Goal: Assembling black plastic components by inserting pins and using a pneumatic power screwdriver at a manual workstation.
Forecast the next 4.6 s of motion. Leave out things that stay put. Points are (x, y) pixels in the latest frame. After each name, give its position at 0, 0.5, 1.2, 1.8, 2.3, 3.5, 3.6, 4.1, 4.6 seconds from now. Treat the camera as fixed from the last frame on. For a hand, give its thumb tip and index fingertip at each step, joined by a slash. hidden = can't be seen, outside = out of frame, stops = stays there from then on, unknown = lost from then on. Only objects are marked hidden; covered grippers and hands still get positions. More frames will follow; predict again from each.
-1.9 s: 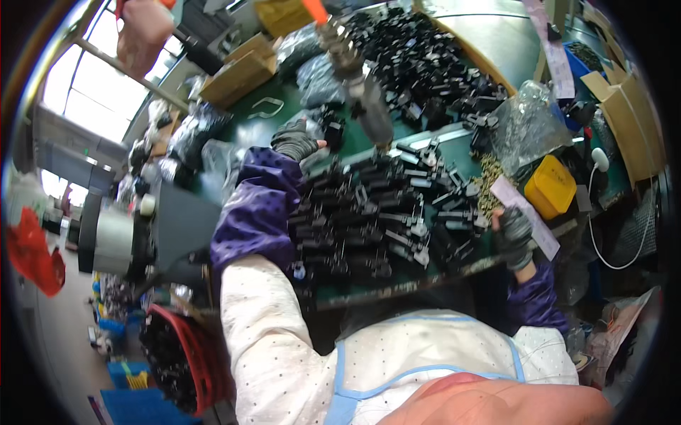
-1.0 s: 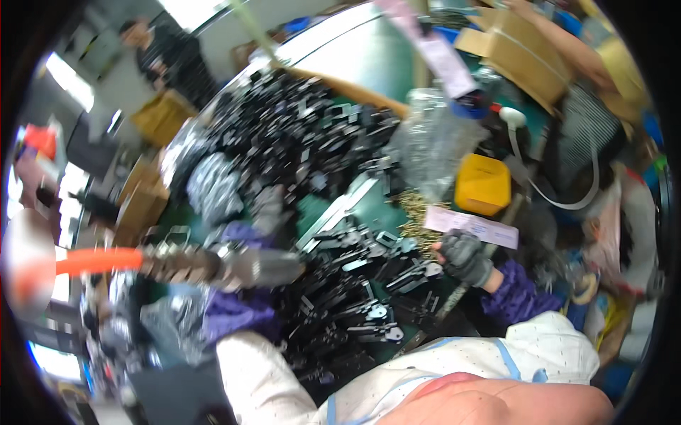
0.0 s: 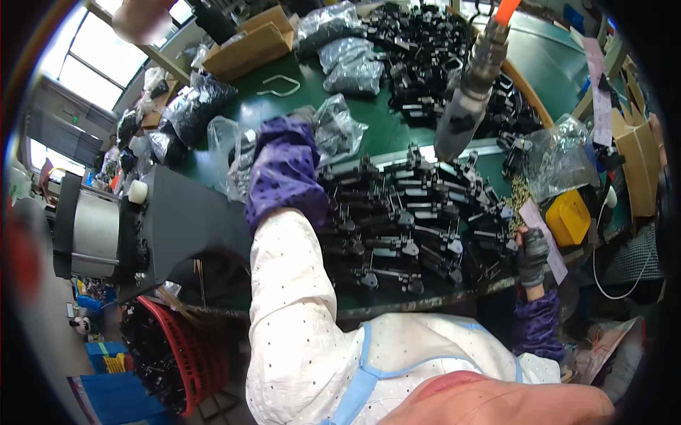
clear plastic bag: (336, 130) (342, 145) (314, 138) (278, 123) (369, 184) hidden hidden hidden hidden
pink paper slip: (544, 240) (544, 240) (544, 240) (544, 240) (544, 240) (544, 240) (544, 240) (544, 240) (551, 208)
left hand: (329, 127)/(318, 115) (332, 132)/(329, 120) (295, 106)/(300, 101) (250, 92)/(240, 93) (365, 185)/(365, 170) (352, 199)/(355, 182) (320, 193)/(321, 178) (333, 149)/(329, 145) (351, 155)/(349, 147)
right hand: (522, 235)/(521, 231) (522, 235)/(521, 232) (520, 231)/(519, 228) (520, 233)/(519, 230) (472, 288)/(474, 269) (548, 266)/(552, 251) (522, 223)/(521, 210) (568, 260)/(573, 260) (585, 226)/(587, 223)

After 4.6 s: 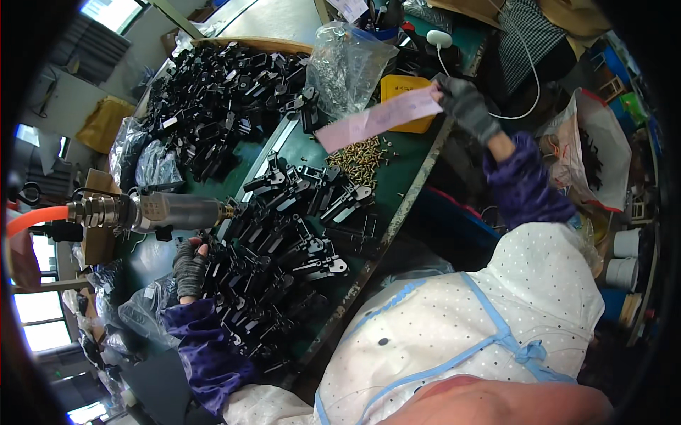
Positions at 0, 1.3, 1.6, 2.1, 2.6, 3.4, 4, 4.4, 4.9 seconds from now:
pink paper slip: (380, 118) (284, 9) outside (253, 169) (247, 198) outside (217, 29) stops
bunch of pink paper slips: (349, 7) (349, 7) outside (246, 135) (232, 180) outside outside stops
small black magnet: hidden hidden outside (269, 95) (281, 86) hidden hidden hidden hidden
left hand: (205, 247)/(199, 242) (265, 271)/(255, 256) (273, 271)/(262, 255) (265, 122)/(266, 104) (246, 155)/(243, 147) (245, 279)/(239, 268) (200, 225)/(194, 225) (215, 218)/(208, 217) (227, 205)/(219, 201)
right hand: (432, 93)/(431, 88) outside outside (277, 108)/(267, 89) (286, 94)/(271, 80) outside (367, 149)/(355, 144) (354, 152)/(349, 146) (290, 162)/(288, 157)

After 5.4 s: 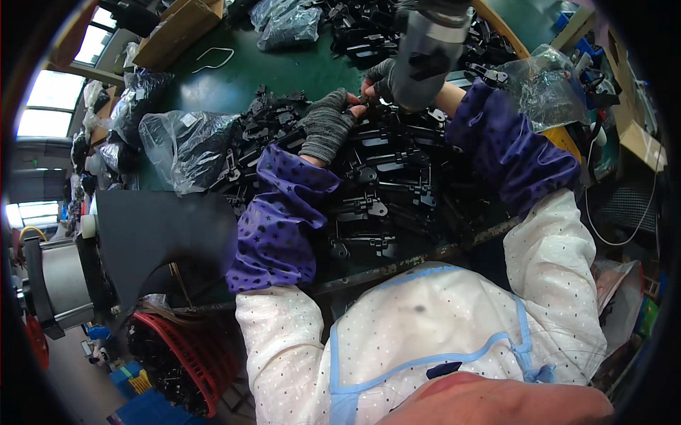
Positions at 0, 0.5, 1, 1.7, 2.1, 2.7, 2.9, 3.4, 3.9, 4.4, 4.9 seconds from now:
pneumatic screwdriver: (426, 58) (426, 58) (357, 34) (381, 41) (367, 45) (355, 46) (351, 45) (425, 24) (455, 66) stops
black latch assembly: (364, 106) (374, 102) (371, 107) (381, 104) (370, 108) (377, 109) (374, 108) (341, 49) (377, 49) stops
left hand: (362, 110)/(355, 104) (369, 108)/(362, 102) (370, 114)/(359, 105) (383, 106)/(373, 98) (373, 109)/(364, 102) (378, 108)/(367, 100) (375, 109)/(364, 102) (321, 46)/(314, 32) (355, 92)/(356, 88) (370, 111)/(369, 111) (413, 106)/(414, 96)
right hand: (366, 92)/(362, 89) (384, 77)/(384, 74) (341, 65)/outside (380, 31)/(373, 18) (349, 30)/(348, 9) (340, 36)/(335, 35) (335, 40)/(331, 37) (413, 30)/(398, 8) (499, 155)/(498, 145) (494, 148)/(495, 142) (433, 89)/(433, 94)

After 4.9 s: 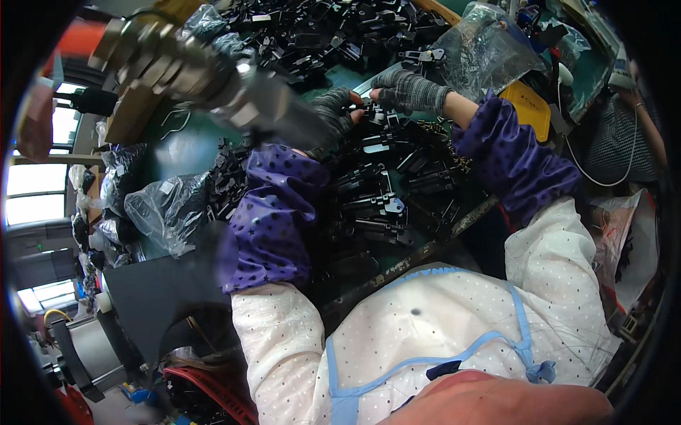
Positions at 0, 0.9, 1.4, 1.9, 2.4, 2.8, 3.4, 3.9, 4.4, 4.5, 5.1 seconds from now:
pneumatic screwdriver: (277, 112) (277, 112) (351, 36) (354, 51) (357, 51) (354, 49) (338, 51) (333, 54) (337, 56) (334, 55) (364, 42)
black latch assembly: (365, 108) (372, 111) (361, 113) (362, 115) (364, 114) (364, 113) (365, 113) (366, 115) (366, 115) (363, 114) (263, 101)
left hand: (359, 115)/(357, 106) (370, 116)/(366, 108) (363, 115)/(354, 110) (361, 115)/(351, 111) (361, 115)/(355, 108) (361, 115)/(355, 109) (363, 116)/(352, 110) (361, 116)/(350, 111) (365, 115)/(350, 108) (362, 115)/(350, 109) (261, 97)/(254, 87)
right hand: (370, 93)/(375, 97) (362, 93)/(355, 45) (320, 25)/(322, 4) (333, 41)/(331, 20) (337, 45)/(337, 36) (331, 42)/(330, 28) (323, 43)/(314, 36) (306, 54)/(301, 35) (316, 51)/(309, 41) (310, 52)/(304, 36) (465, 127)/(459, 111)

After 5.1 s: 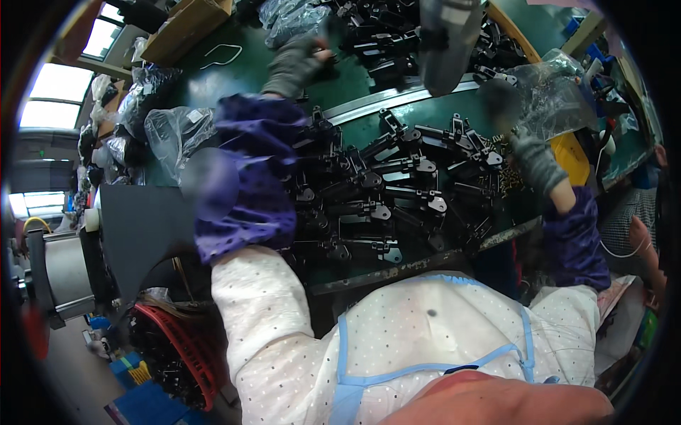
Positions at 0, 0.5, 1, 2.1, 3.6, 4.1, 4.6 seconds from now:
pneumatic screwdriver: (447, 42) (447, 42) (447, 42) (339, 50) (375, 66) (393, 40) (468, 69)
black latch assembly: (392, 138) (392, 138) (395, 132) (397, 129) (401, 131) (399, 130) (406, 47)
left hand: (328, 56)/(324, 44) (313, 103)/(310, 95) (391, 133)/(384, 123) (399, 133)/(387, 130) (403, 134)/(392, 127) (402, 133)/(392, 126) (413, 63)/(407, 56)
right hand: (511, 154)/(511, 138) (499, 158)/(503, 151) (459, 126)/(463, 115) (325, 100)/(327, 2) (368, 58)/(351, 55) (380, 23)/(372, 12) (523, 160)/(526, 136)

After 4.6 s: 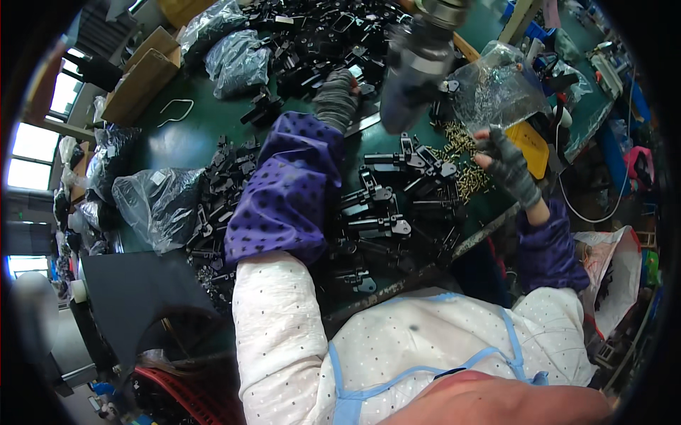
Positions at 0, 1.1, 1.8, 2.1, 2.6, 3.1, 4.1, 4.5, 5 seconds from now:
black latch assembly: (392, 159) (392, 159) (377, 154) (372, 157) (375, 149) (384, 152) (382, 143) (383, 150) (390, 149)
left hand: (354, 89)/(348, 83) (258, 134)/(253, 130) (327, 143)/(317, 138) (336, 155)/(336, 146) (360, 145)/(353, 136) (377, 153)/(370, 144) (383, 154)/(370, 144) (381, 152)/(372, 142) (388, 150)/(378, 144)
right hand: (478, 161)/(477, 136) (462, 155)/(461, 146) (397, 178)/(396, 138) (395, 180)/(390, 142) (406, 131)/(401, 124) (416, 117)/(413, 114) (384, 137)/(382, 135) (368, 134)/(356, 66) (395, 61)/(392, 41)

